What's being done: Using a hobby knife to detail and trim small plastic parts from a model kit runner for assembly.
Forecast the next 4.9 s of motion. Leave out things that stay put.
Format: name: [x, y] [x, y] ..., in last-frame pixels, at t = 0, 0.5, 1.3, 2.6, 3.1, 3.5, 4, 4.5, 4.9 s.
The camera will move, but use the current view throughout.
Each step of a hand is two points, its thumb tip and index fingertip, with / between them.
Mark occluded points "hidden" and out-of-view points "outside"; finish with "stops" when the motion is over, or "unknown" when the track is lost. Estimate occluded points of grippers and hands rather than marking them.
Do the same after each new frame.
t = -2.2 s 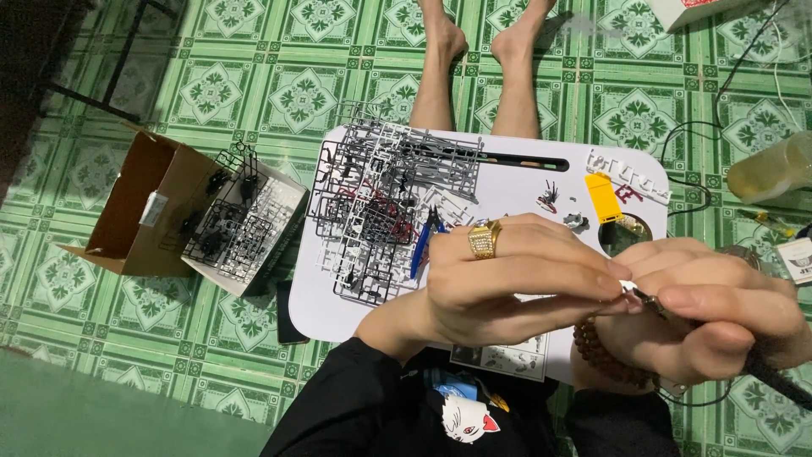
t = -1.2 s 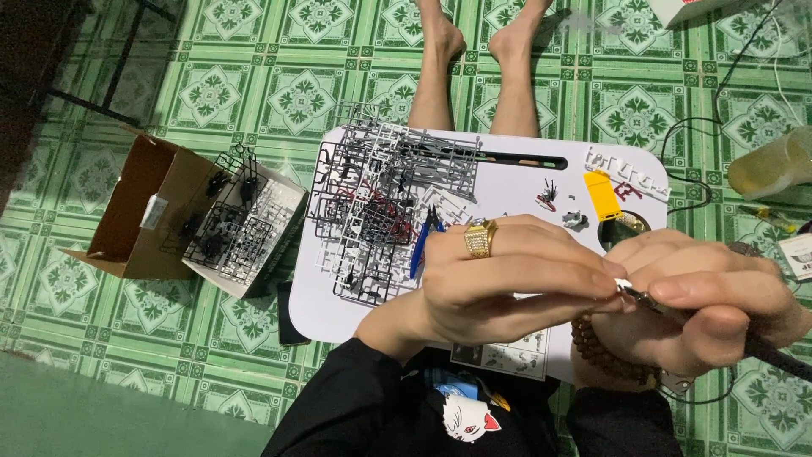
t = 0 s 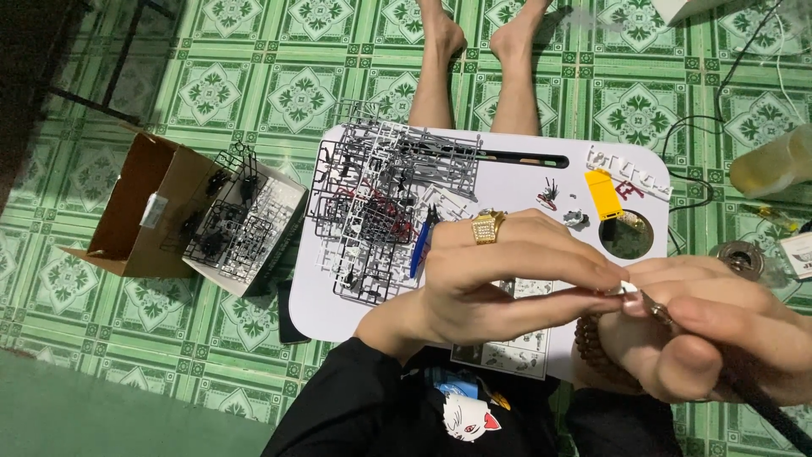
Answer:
black hobby knife: [733, 374] [730, 374] [721, 367] [726, 338] [719, 338] [710, 337] [701, 351] [713, 364] [735, 371]
small white plastic model part: [627, 288] [623, 290] [626, 287] [637, 284] [636, 294] [632, 296] [628, 288] [629, 286] [609, 293]
left hand: [601, 312]/[605, 282] [605, 315]/[602, 288] [606, 313]/[603, 290] [616, 298]/[619, 266] [623, 314]/[618, 287] [621, 313]/[613, 284] [610, 304]/[611, 273] [604, 303]/[605, 280] [591, 277]/[607, 279]
right hand: [684, 340]/[683, 309] [678, 338]/[685, 309] [665, 329]/[685, 302] [675, 296]/[707, 289] [667, 296]/[686, 292] [659, 302]/[688, 292] [647, 317]/[685, 298] [714, 343]/[695, 311] [702, 350]/[665, 315]

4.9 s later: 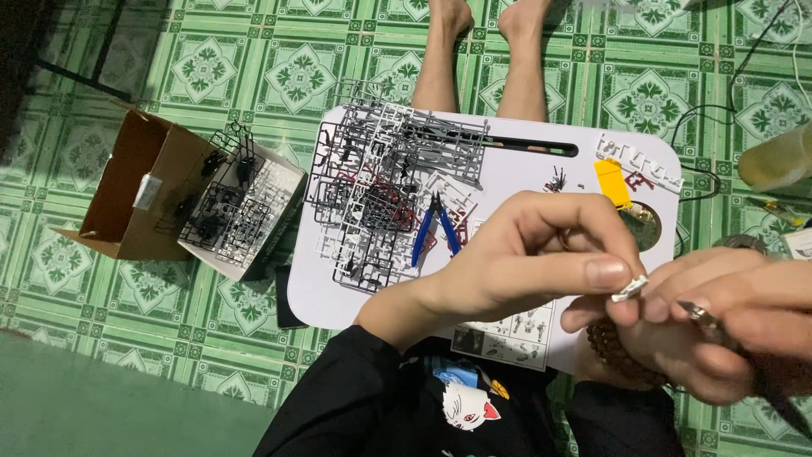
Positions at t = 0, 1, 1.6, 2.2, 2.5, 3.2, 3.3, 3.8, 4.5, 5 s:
black hobby knife: [752, 369] [740, 364] [732, 354] [740, 346] [690, 323] [698, 298] [696, 298] [735, 317] [737, 347] [726, 344]
small white plastic model part: [629, 289] [629, 292] [630, 286] [626, 271] [589, 251] [614, 238] [614, 238] [625, 234] [638, 247] [638, 267]
left hand: [610, 271]/[627, 274] [610, 273]/[631, 282] [611, 271]/[631, 275] [608, 257]/[626, 266] [574, 242]/[579, 242] [595, 244]/[598, 221] [594, 246]/[602, 226] [606, 253]/[613, 221] [614, 262]/[620, 231] [613, 286]/[618, 257]
right hand: [718, 347]/[680, 310] [672, 328]/[646, 314] [683, 322]/[675, 296] [705, 320]/[702, 294] [629, 295]/[651, 271] [616, 248]/[647, 241] [618, 251]/[650, 244] [691, 263]/[724, 238] [704, 306]/[713, 281] [673, 316]/[709, 294]

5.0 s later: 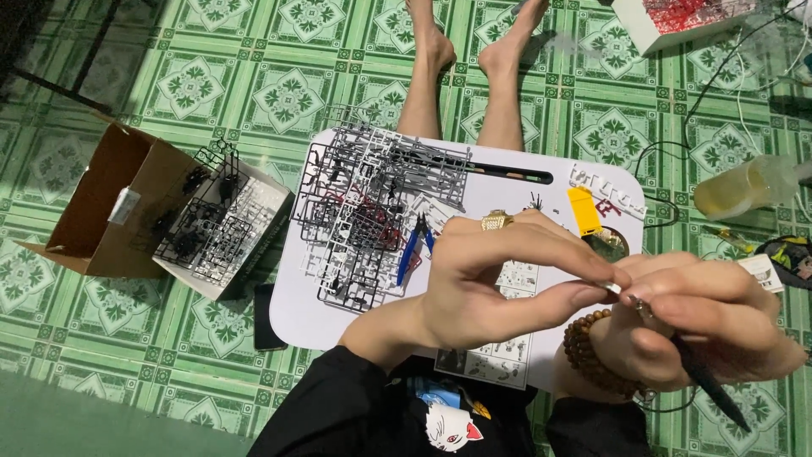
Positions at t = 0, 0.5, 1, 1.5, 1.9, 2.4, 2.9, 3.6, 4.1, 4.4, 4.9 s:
black hobby knife: [688, 359] [664, 370] [662, 370] [662, 365] [666, 365] [727, 352] [674, 376] stops
left hand: [590, 305]/[596, 278] [582, 314]/[582, 287] [583, 314]/[582, 287] [584, 314]/[586, 287] stops
right hand: [641, 333]/[671, 313] [627, 361]/[652, 338] [625, 362]/[649, 338] [632, 359]/[651, 334] [638, 356]/[661, 331] [688, 342]/[693, 314] [653, 364]/[672, 315] [660, 371]/[680, 328] stops

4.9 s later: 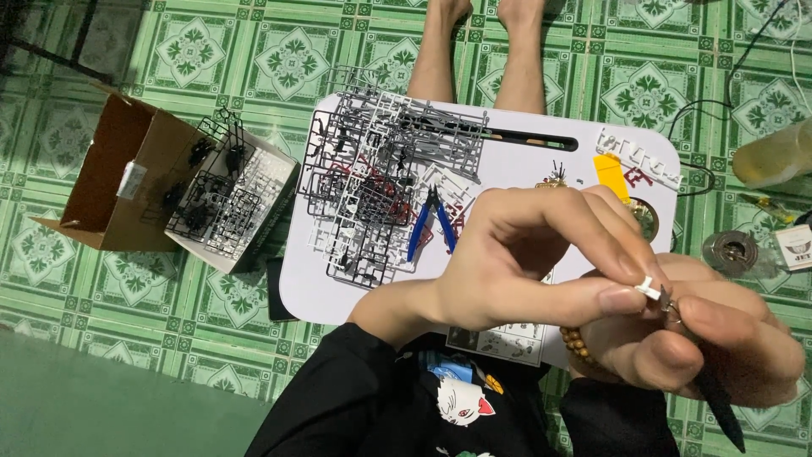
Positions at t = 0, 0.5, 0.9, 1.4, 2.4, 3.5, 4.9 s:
black hobby knife: [703, 371] [703, 370] [699, 371] [706, 374] [737, 363] [737, 320] [750, 364]
small white plastic model part: [647, 289] [646, 291] [644, 291] [641, 290] [626, 282] [639, 256] [631, 289]
left hand: [618, 314]/[614, 280] [616, 314]/[613, 285] [615, 316]/[612, 283] [614, 311]/[611, 281] [600, 299]/[601, 278] [619, 284]/[625, 250] [605, 306]/[608, 277]
right hand: [693, 367]/[711, 319] [686, 373]/[712, 316] [680, 373]/[707, 319] [685, 358]/[716, 324] [738, 358]/[730, 318] [654, 270]/[721, 264] [721, 344]/[698, 323]

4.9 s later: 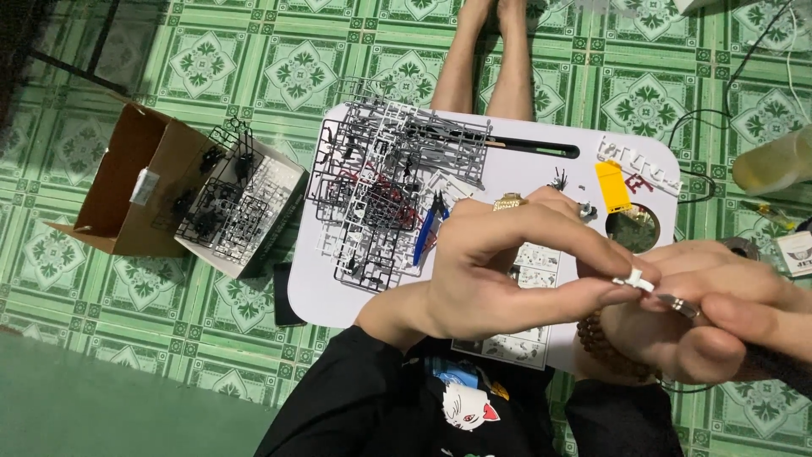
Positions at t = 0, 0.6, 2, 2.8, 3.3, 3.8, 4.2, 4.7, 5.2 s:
black hobby knife: [752, 357] [749, 357] [758, 356] [759, 340] [761, 350] [760, 339] [750, 332] stops
small white plastic model part: [633, 281] [637, 287] [640, 291] [645, 302] [643, 303] [642, 297] [638, 285] stops
left hand: [608, 299]/[610, 269] [609, 308]/[613, 275] [612, 308]/[619, 279] [622, 319]/[627, 288] [618, 320]/[623, 284] [618, 314]/[623, 282] [613, 303]/[620, 271] [618, 301]/[622, 268] [617, 296]/[624, 264]
right hand: [724, 337]/[701, 317] [716, 355]/[697, 322] [733, 363]/[753, 326] [757, 341]/[717, 316] [744, 353]/[718, 324] [711, 334]/[708, 329] [710, 320]/[716, 308] [709, 316]/[720, 304] [711, 313]/[704, 305]

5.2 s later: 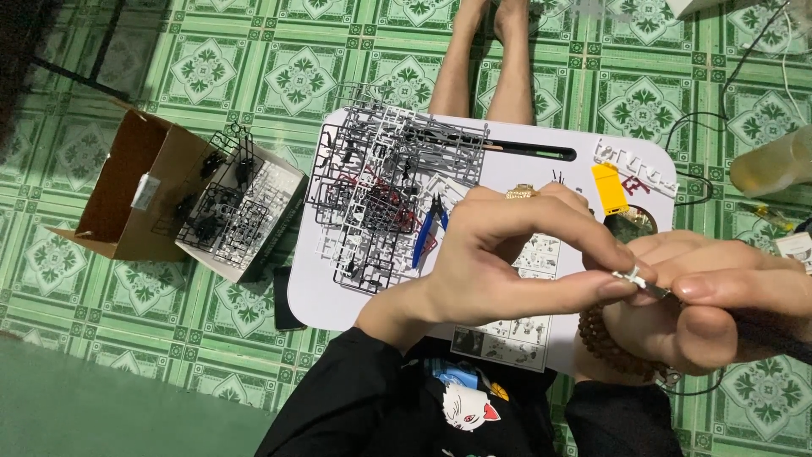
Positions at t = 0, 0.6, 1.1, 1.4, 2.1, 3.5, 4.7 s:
small white plastic model part: [631, 277] [630, 281] [627, 281] [625, 281] [627, 277] [630, 299] [627, 305]
left hand: [610, 295]/[615, 262] [611, 299]/[617, 267] [609, 301]/[615, 269] [609, 299]/[612, 266] [611, 297]/[612, 265] [614, 322]/[611, 288] [609, 324]/[610, 290]
right hand: [704, 312]/[698, 304] [695, 316]/[686, 326] [691, 316]/[686, 336] [688, 314]/[679, 325] [700, 315]/[701, 298] [714, 357]/[709, 311] [707, 349]/[696, 310]

